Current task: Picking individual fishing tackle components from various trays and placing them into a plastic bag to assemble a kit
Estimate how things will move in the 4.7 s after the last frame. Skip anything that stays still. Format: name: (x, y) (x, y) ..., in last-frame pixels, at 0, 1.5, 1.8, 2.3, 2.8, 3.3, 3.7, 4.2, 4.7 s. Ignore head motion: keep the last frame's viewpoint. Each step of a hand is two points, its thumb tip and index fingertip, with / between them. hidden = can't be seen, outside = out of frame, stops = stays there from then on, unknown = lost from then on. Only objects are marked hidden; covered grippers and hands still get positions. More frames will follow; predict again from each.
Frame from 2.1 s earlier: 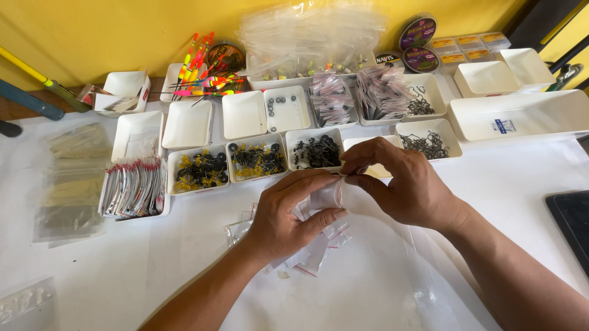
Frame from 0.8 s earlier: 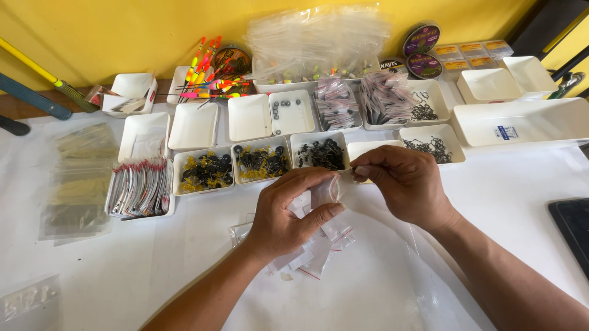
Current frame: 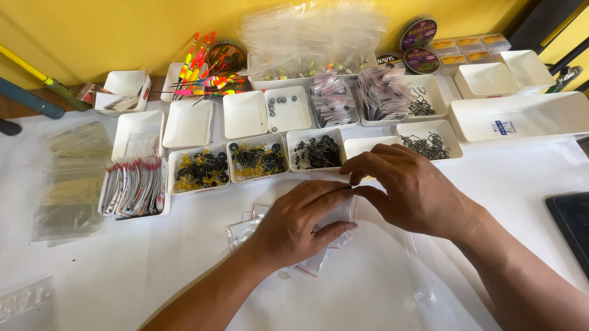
small clear zip bag with red seal: (337, 211) (319, 190) (315, 189) (316, 184) (323, 193) (310, 186) (312, 186) (325, 182) (398, 108)
black sinker rig with beads: (352, 186) (347, 173) (341, 178) (329, 180) (320, 195) (318, 181) (315, 181) (329, 179) (403, 105)
left hand: (353, 221)/(356, 192) (339, 195)/(327, 172) (336, 194)/(324, 171) (336, 192)/(320, 165) (345, 201)/(334, 176) (328, 190)/(317, 162) (329, 189)/(318, 164) (339, 198)/(319, 159) (332, 193)/(315, 157)
right hand: (353, 189)/(347, 175) (345, 180)/(353, 162) (338, 184)/(341, 173) (340, 181)/(339, 169) (331, 190)/(339, 170) (328, 189)/(332, 177) (326, 193)/(333, 171) (338, 182)/(340, 176) (407, 113)/(414, 100)

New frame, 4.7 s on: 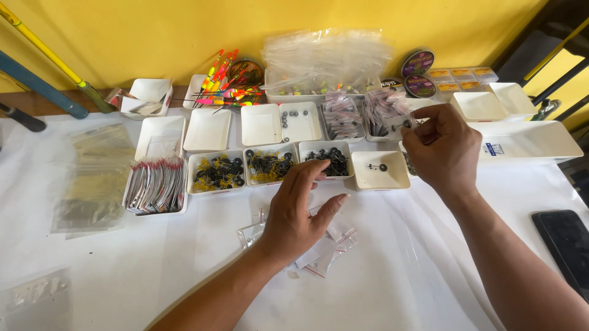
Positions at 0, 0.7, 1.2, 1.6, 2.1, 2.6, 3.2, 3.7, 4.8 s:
small clear zip bag with red seal: (400, 126) (391, 122) (382, 120) (379, 122) hidden hidden hidden hidden hidden
small clear zip bag with red seal: (339, 229) (339, 229) (339, 229) (339, 229) (335, 224) (359, 193) (352, 196) (340, 190) (344, 192)
left hand: (343, 198)/(329, 165) (344, 198)/(330, 165) (342, 197)/(329, 165) (321, 183)/(321, 160) (322, 185)/(326, 164) (361, 224)/(355, 181) (350, 205)/(354, 184) (347, 200)/(339, 177) (345, 203)/(346, 177)
right hand: (409, 131)/(415, 120) (397, 130)/(402, 114) (382, 118)/(385, 115) (382, 122)/(384, 115) (345, 233)/(342, 199) (363, 203)/(358, 172) (348, 207)/(356, 168) (362, 195)/(358, 183) (348, 200)/(346, 200)

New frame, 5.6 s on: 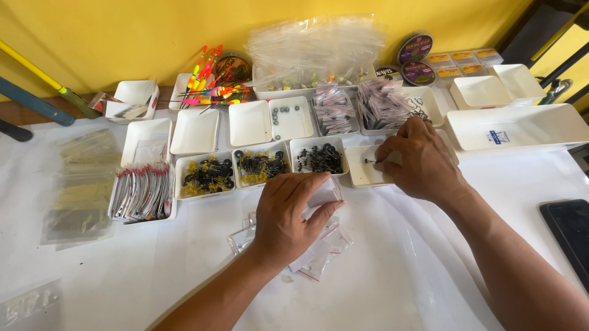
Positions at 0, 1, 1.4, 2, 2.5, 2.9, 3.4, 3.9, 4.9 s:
small clear zip bag with red seal: (325, 193) (337, 210) (338, 209) (342, 212) (342, 213) (341, 211) (322, 193) stops
black sinker rig with beads: (375, 162) (342, 184) (342, 188) (352, 189) (347, 190) (347, 190) (362, 179) (359, 182) (344, 192)
left hand: (338, 200)/(329, 174) (351, 220)/(350, 201) (351, 219)/(350, 197) (353, 221)/(353, 199) (351, 220)/(352, 199) (351, 220)/(350, 196) (337, 199)/(328, 176) (338, 203)/(327, 175) (341, 202)/(328, 175)
right hand: (383, 166)/(383, 160) (357, 177)/(347, 182) (356, 177)/(349, 186) (352, 196)/(351, 186) (353, 189)/(351, 191) (352, 190)/(353, 185) (362, 181)/(359, 178) (359, 181)/(357, 179) (348, 189)/(348, 192)

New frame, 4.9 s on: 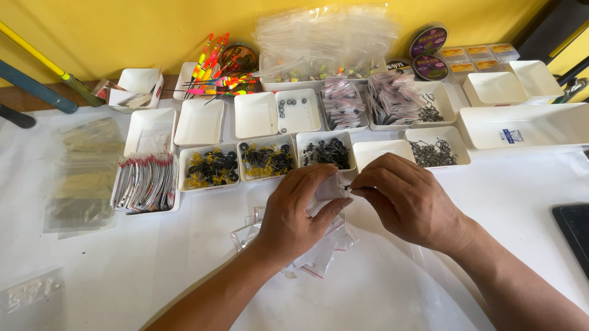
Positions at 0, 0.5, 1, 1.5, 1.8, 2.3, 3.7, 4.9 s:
right hand: (356, 185)/(356, 188) (366, 185)/(364, 190) (359, 186)/(360, 188) (359, 191)/(356, 184) (356, 188)/(352, 185) (355, 189)/(349, 186) (358, 176)/(360, 176) (352, 190)/(351, 187)

